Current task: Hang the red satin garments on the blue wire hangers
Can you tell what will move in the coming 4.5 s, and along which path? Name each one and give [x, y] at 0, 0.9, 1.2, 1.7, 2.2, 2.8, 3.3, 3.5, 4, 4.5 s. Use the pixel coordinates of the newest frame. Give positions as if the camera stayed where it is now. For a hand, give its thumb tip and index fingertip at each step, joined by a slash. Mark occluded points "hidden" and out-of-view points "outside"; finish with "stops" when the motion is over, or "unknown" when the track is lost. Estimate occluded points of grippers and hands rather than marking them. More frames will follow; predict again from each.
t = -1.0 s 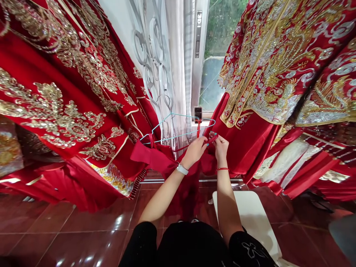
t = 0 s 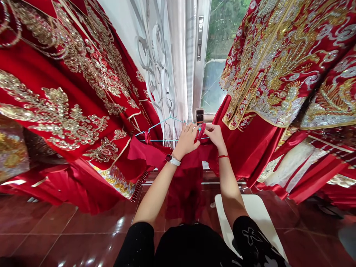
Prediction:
red satin dress: [186, 169] [182, 178] [176, 173] [175, 172] [176, 174] [177, 172] [175, 170] [175, 170] [176, 172] [179, 170]
left hand: [197, 140]/[200, 128] [197, 143]/[199, 127] [137, 144]/[131, 138] [136, 137]/[135, 136] [133, 140]/[133, 140] [158, 136]/[155, 132] [138, 145]/[135, 146] [132, 146]/[129, 146] [156, 126]/[160, 128] [156, 126]/[160, 128]
right hand: [200, 129]/[200, 128] [197, 136]/[198, 138] [197, 137]/[196, 127] [191, 133]/[192, 124] [164, 118]/[168, 122] [165, 118]/[167, 122] [165, 118]/[167, 123] [165, 117]/[167, 123] [167, 120]/[168, 118] [206, 138]/[209, 134]

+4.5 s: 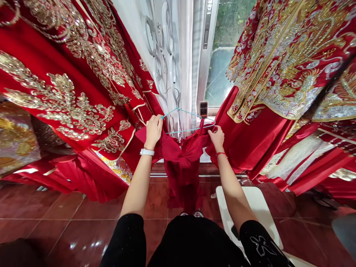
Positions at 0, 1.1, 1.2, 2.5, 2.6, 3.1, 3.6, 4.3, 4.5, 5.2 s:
left hand: [162, 117]/[165, 120] [164, 120]/[166, 123] [163, 121]/[166, 123] [194, 128]/[203, 125] [193, 127]/[201, 125] [189, 144]/[190, 141] [191, 137]/[193, 135] [149, 128]/[150, 133] [142, 132]/[145, 137] [158, 147]/[156, 146]
right hand: [211, 131]/[213, 127] [219, 118]/[215, 116] [218, 119]/[216, 117] [198, 127]/[196, 119] [198, 129]/[197, 119] [193, 122]/[194, 118] [195, 124]/[199, 124] [206, 121]/[205, 121] [207, 122]/[207, 122] [212, 134]/[215, 136]

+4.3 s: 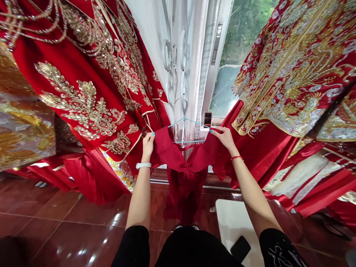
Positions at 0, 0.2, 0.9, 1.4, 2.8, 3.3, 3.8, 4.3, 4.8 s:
left hand: [155, 133]/[156, 138] [149, 137]/[150, 142] [162, 153]/[160, 151] [158, 156]/[157, 158] [160, 137]/[156, 131] [157, 141]/[156, 131] [159, 139]/[155, 131] [157, 137]/[154, 131] [145, 135]/[148, 130]
right hand: [211, 131]/[210, 131] [212, 132]/[212, 132] [216, 145]/[218, 147] [215, 153]/[217, 150] [206, 129]/[205, 125] [203, 134]/[206, 126] [207, 133]/[207, 128] [211, 130]/[208, 128] [219, 137]/[219, 135]

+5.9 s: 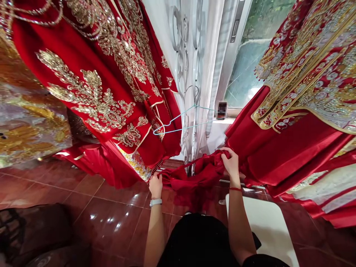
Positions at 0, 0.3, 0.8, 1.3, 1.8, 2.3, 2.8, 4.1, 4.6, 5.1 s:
red satin dress: [195, 182] [196, 183] [197, 185] [198, 184] [198, 183] [199, 185] [194, 182] [187, 174] [191, 173] [191, 173]
blue wire hanger: [195, 119] [195, 119] [195, 119] [195, 119] [195, 119] [195, 119] [195, 119] [200, 126] stops
left hand: [160, 175]/[159, 174] [161, 180]/[163, 179] [161, 177]/[162, 172] [166, 169]/[166, 163] [170, 162]/[168, 160] [167, 163]/[164, 162] [165, 158]/[160, 156] [164, 136]/[149, 116] [176, 135]/[176, 120] [177, 134]/[174, 139]
right hand: [223, 155]/[220, 151] [222, 156]/[219, 152] [221, 158]/[218, 152] [226, 158]/[222, 153] [228, 170]/[223, 164] [229, 162]/[229, 168] [213, 150]/[210, 149] [196, 135]/[196, 137] [197, 135]/[196, 137] unknown

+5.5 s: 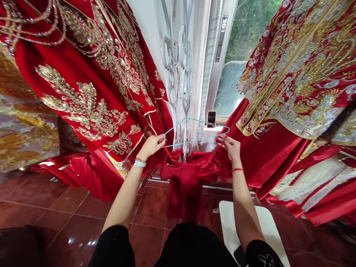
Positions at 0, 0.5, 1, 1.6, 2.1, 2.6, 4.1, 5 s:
left hand: [165, 141]/[162, 144] [162, 141]/[159, 144] [162, 141]/[159, 144] [159, 150]/[162, 148] unknown
right hand: [223, 138]/[222, 137] [225, 130]/[224, 128] [209, 130]/[210, 129] [208, 149]/[210, 146] [201, 170]/[199, 169] [203, 169]/[201, 165] [207, 157]/[205, 151] [178, 149]/[169, 146]

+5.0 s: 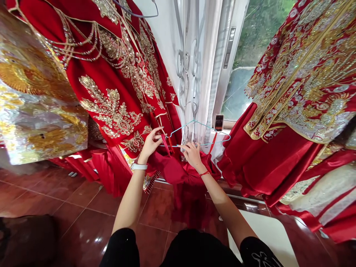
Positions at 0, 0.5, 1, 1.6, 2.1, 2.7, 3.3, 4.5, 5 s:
red satin dress: [186, 177] [188, 177] [191, 175] [194, 174] [198, 178] [197, 175] [196, 173] [190, 175] [190, 175]
left hand: [165, 139]/[163, 129] [172, 144]/[173, 137] [172, 140]/[173, 138] [170, 140]/[171, 135] [215, 138]/[221, 131] [213, 139]/[220, 137] [211, 137]/[216, 138] [160, 148]/[157, 145] [160, 159]/[159, 157]
right hand: [186, 150]/[177, 147] [188, 150]/[180, 147] [221, 158]/[222, 153] [233, 158]/[231, 160] [237, 160]/[238, 157] [225, 136]/[224, 132] [215, 140]/[215, 136] [214, 143]/[214, 140] [206, 135]/[208, 126]

